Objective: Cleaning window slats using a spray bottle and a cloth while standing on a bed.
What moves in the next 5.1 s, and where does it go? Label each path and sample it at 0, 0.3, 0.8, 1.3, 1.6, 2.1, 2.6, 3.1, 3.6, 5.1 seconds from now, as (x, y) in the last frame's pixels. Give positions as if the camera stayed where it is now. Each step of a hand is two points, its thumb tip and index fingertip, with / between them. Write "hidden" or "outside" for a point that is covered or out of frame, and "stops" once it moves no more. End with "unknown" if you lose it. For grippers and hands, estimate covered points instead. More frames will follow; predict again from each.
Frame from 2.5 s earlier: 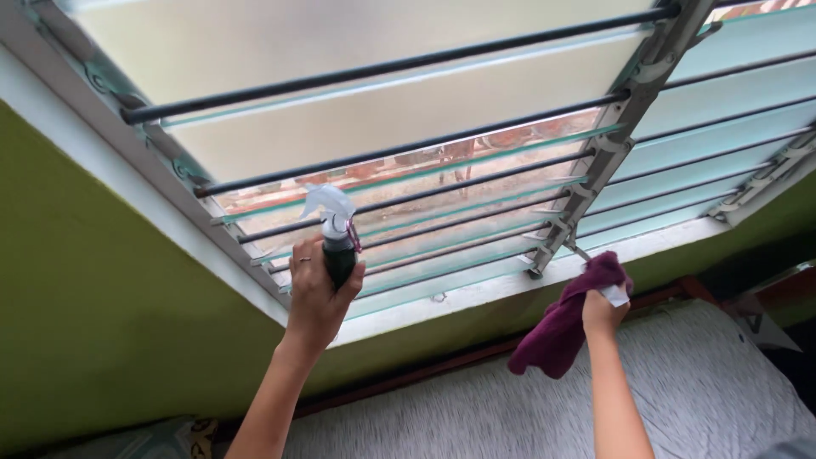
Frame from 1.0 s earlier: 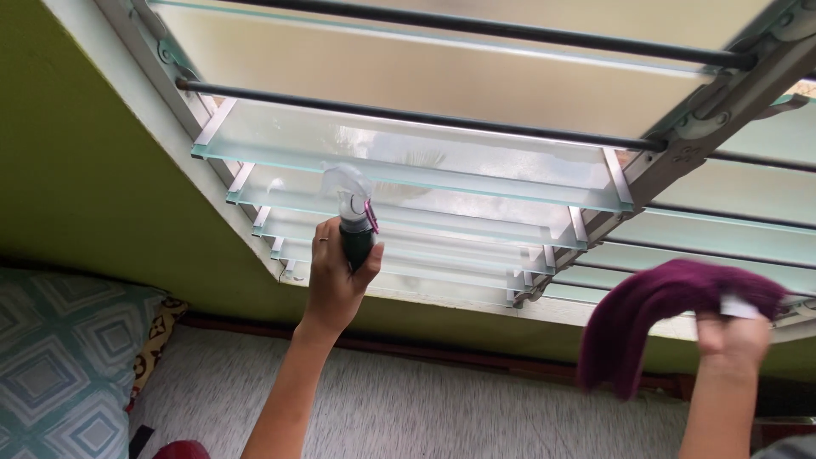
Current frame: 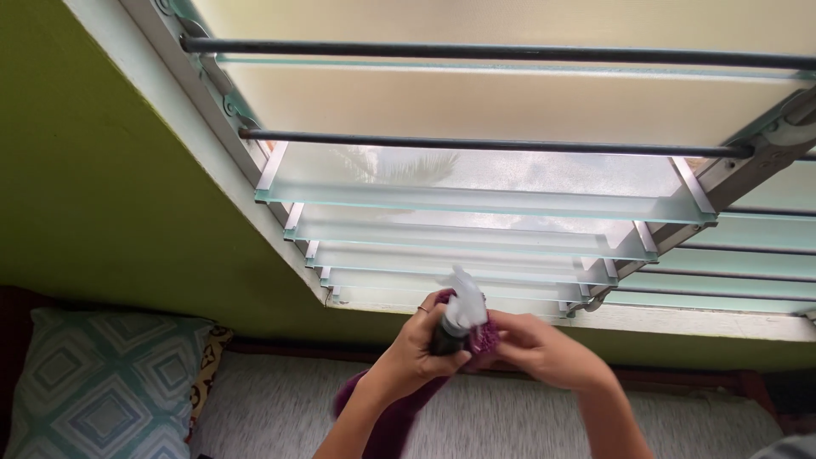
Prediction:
dark spray bottle with white trigger: (454, 324) (456, 320) (453, 257) (363, 226) (368, 215) (555, 264) (414, 229) (660, 275) (560, 266) (585, 310)
purple cloth: (402, 389) (382, 356) (411, 349) (372, 348) (380, 345) (379, 360) (380, 359) (405, 369) (420, 370) (353, 371)
left hand: (469, 359)/(465, 312) (469, 350)/(453, 307) (418, 327)/(409, 318) (379, 326)/(370, 318) (385, 329)/(378, 320) (388, 336)/(384, 329) (386, 341)/(380, 333) (415, 345)/(410, 337) (425, 346)/(420, 338) (353, 347)/(350, 341)
right hand: (497, 343)/(476, 313) (458, 350)/(464, 272) (425, 248)/(421, 225) (340, 232)/(352, 222) (345, 220)/(359, 212) (525, 245)/(527, 230) (397, 231)/(409, 221) (632, 247)/(644, 243) (540, 247)/(546, 239) (574, 291)/(577, 284)

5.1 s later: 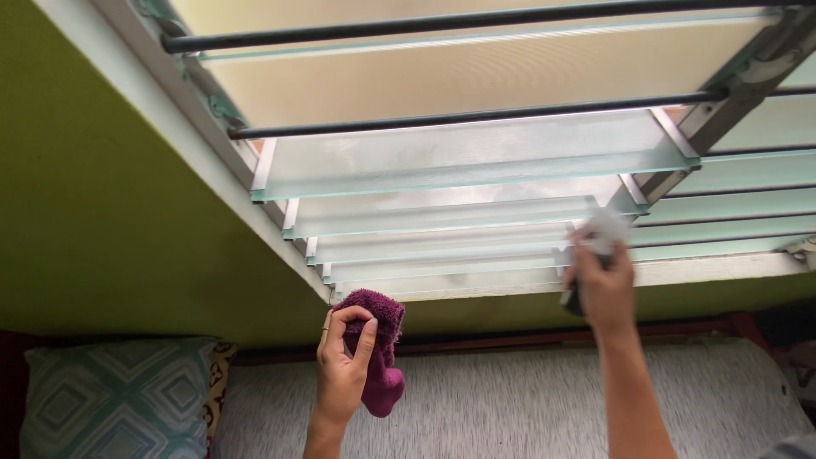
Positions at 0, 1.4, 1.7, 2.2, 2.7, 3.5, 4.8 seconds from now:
dark spray bottle with white trigger: (592, 258) (504, 239) (581, 239) (598, 251) (376, 261) (481, 261) (599, 263)
purple cloth: (376, 344) (412, 282) (426, 302) (426, 300) (335, 341) (361, 327) (386, 315)
left hand: (373, 322)/(369, 317) (419, 258)/(404, 229) (437, 261)/(423, 232) (428, 275)/(414, 246) (326, 310)/(310, 292) (357, 296)/(345, 275) (383, 286)/(372, 265)
right hand: (579, 241)/(581, 234) (480, 234)/(487, 221) (558, 228)/(567, 225) (576, 240)/(581, 235) (366, 265)/(372, 243) (464, 258)/(471, 251) (584, 248)/(593, 246)

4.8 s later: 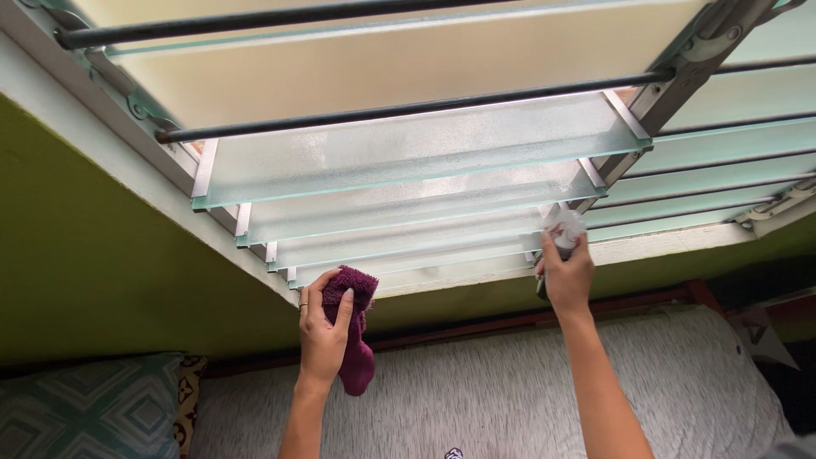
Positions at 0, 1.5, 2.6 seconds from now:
dark spray bottle with white trigger: (558, 249) (412, 276) (549, 279)
purple cloth: (353, 321) (292, 349) (362, 338)
left hand: (348, 293)/(335, 272) (279, 328)/(264, 309) (355, 316)/(341, 295)
right hand: (544, 234)/(552, 232) (396, 276)/(402, 266) (533, 269)/(541, 266)

